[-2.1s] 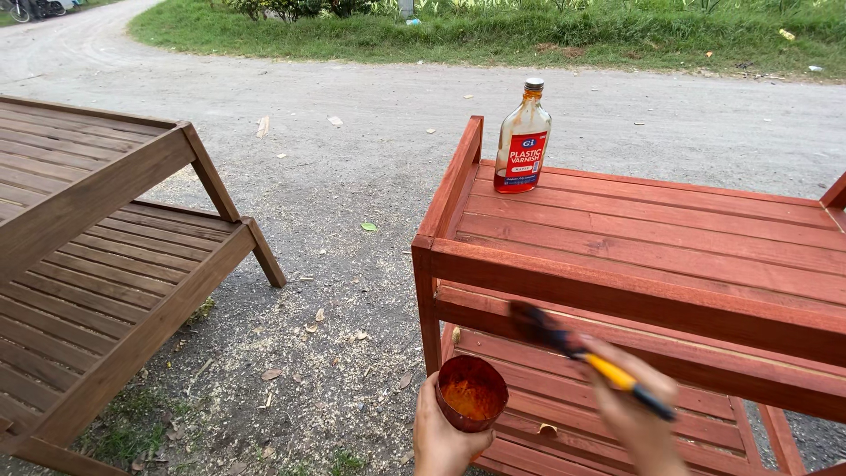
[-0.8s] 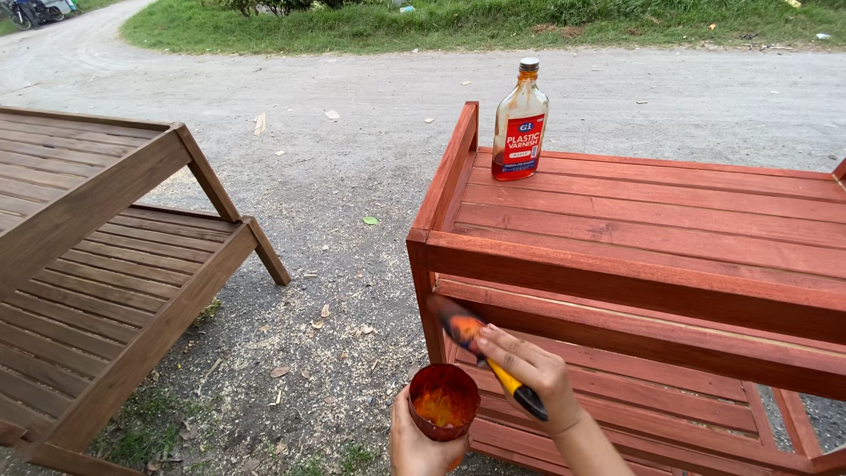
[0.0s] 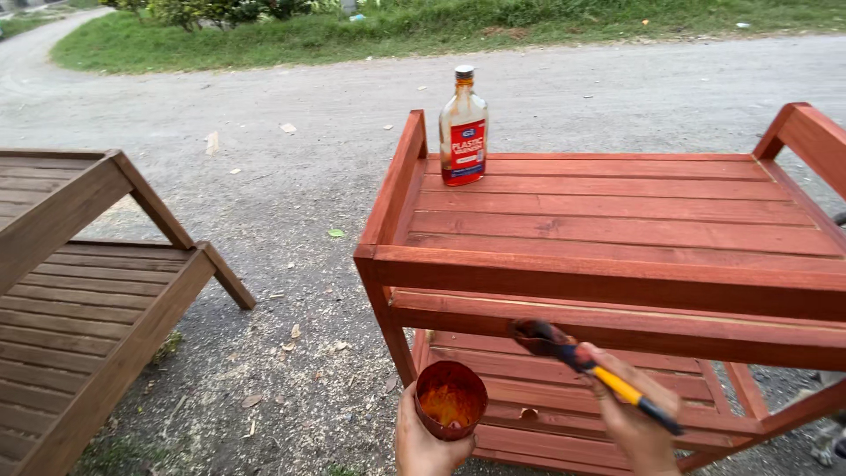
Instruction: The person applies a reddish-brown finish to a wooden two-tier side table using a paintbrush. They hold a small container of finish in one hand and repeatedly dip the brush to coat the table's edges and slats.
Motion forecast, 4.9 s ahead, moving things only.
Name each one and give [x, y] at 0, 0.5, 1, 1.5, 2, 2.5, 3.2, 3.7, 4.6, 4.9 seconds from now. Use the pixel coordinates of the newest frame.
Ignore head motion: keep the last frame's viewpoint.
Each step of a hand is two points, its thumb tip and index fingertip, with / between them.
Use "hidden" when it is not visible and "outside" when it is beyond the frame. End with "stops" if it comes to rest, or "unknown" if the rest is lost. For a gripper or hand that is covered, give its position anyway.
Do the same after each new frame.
yellow and black paintbrush: [592, 368] outside [646, 414] [457, 392] [517, 447] [531, 440] [627, 406] [625, 397] [792, 451] [585, 432]
small red cup of varnish: [449, 399] [509, 406] [470, 410] [408, 420] [487, 432] [520, 435] [526, 408] [560, 400] [549, 398] [537, 406]
left hand: [470, 436]/[421, 378] [528, 446]/[481, 371] [487, 451]/[444, 382] [436, 457]/[386, 389] [507, 468]/[461, 388] [530, 470]/[492, 386] [539, 450]/[497, 378] [584, 442]/[532, 378] [571, 440]/[520, 376] [563, 447]/[511, 384]
right hand: [586, 372]/[595, 343] outside [634, 402]/[642, 410] [440, 389]/[452, 381] [508, 457]/[514, 435] [513, 460]/[512, 421] [617, 413]/[604, 383] [618, 398]/[604, 371] [783, 436]/[813, 431] [573, 422]/[600, 401]

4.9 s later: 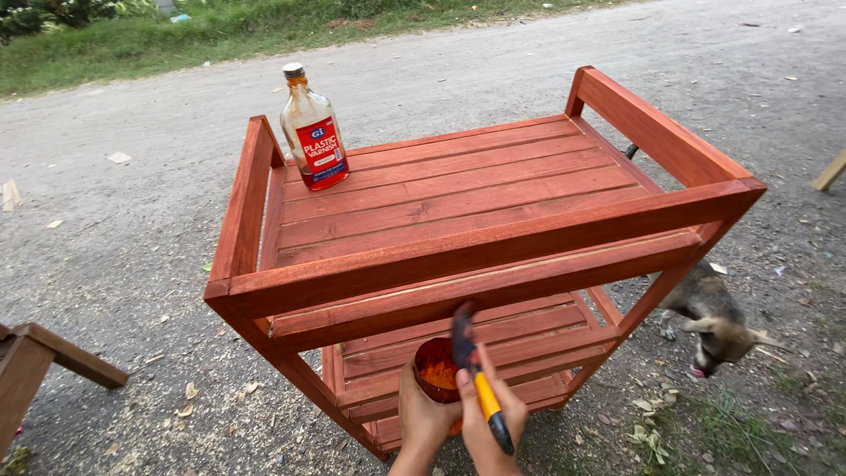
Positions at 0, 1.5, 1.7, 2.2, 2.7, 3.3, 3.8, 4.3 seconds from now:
yellow and black paintbrush: [478, 377] [688, 309] [510, 320] [390, 358] [505, 315] [402, 383] [390, 415] [354, 349]
small red cup of varnish: [440, 370] [438, 375] [416, 390] [366, 411] [398, 403] [354, 421] [368, 412] [336, 368]
left hand: [469, 397]/[414, 359] [460, 405]/[411, 354] [437, 423]/[383, 372] [390, 438]/[332, 398] [418, 432]/[359, 385] [379, 450]/[315, 403] [391, 423]/[330, 379] [368, 392]/[302, 360]
right hand: [467, 373]/[485, 346] [665, 304]/[684, 288] [504, 321]/[502, 295] [388, 363]/[368, 343] [502, 322]/[502, 302] [394, 401]/[382, 371] [401, 435]/[357, 407] [358, 352]/[336, 329]

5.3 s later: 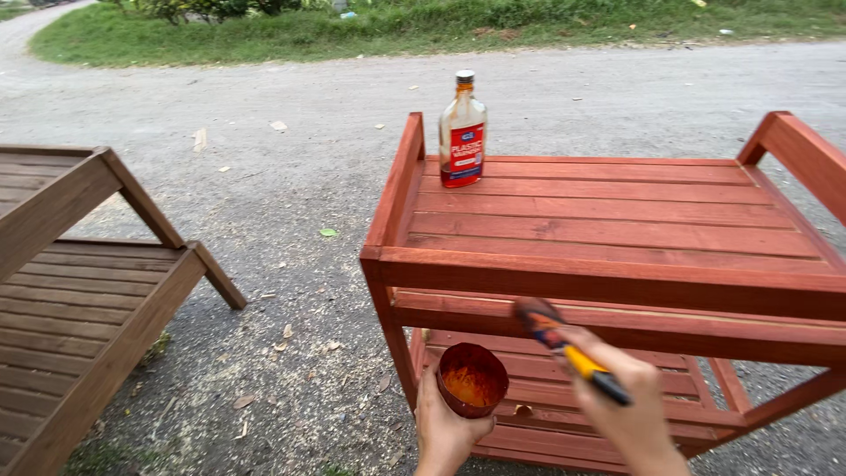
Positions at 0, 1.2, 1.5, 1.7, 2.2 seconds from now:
yellow and black paintbrush: [568, 350] [757, 441] outside outside outside
small red cup of varnish: [472, 379] [627, 448] [653, 466] [661, 464] [690, 461]
left hand: [489, 418]/[439, 359] outside/[602, 404] outside/[628, 413] outside/[634, 409] outside/[670, 414]
right hand: [563, 357]/[565, 328] [753, 428]/[780, 416] outside outside outside

